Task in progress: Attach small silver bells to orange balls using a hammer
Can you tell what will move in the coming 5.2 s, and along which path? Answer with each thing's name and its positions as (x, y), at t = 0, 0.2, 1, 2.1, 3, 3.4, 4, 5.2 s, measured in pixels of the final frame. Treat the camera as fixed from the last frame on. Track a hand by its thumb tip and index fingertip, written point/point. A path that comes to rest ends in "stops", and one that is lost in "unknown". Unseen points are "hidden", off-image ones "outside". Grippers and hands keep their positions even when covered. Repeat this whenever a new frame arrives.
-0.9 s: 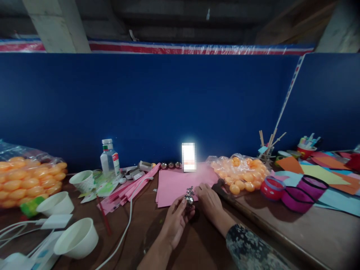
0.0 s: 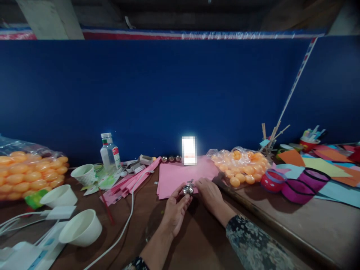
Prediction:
left hand: (189, 195)/(185, 183) (191, 196)/(184, 183) (190, 198)/(186, 186) (181, 190)/(179, 181) stops
right hand: (199, 188)/(196, 187) (199, 188)/(197, 187) (199, 187)/(196, 187) (192, 187)/(190, 188) (190, 190)/(189, 189) (189, 191)/(189, 190) (189, 192)/(189, 193) (188, 191)/(188, 193)

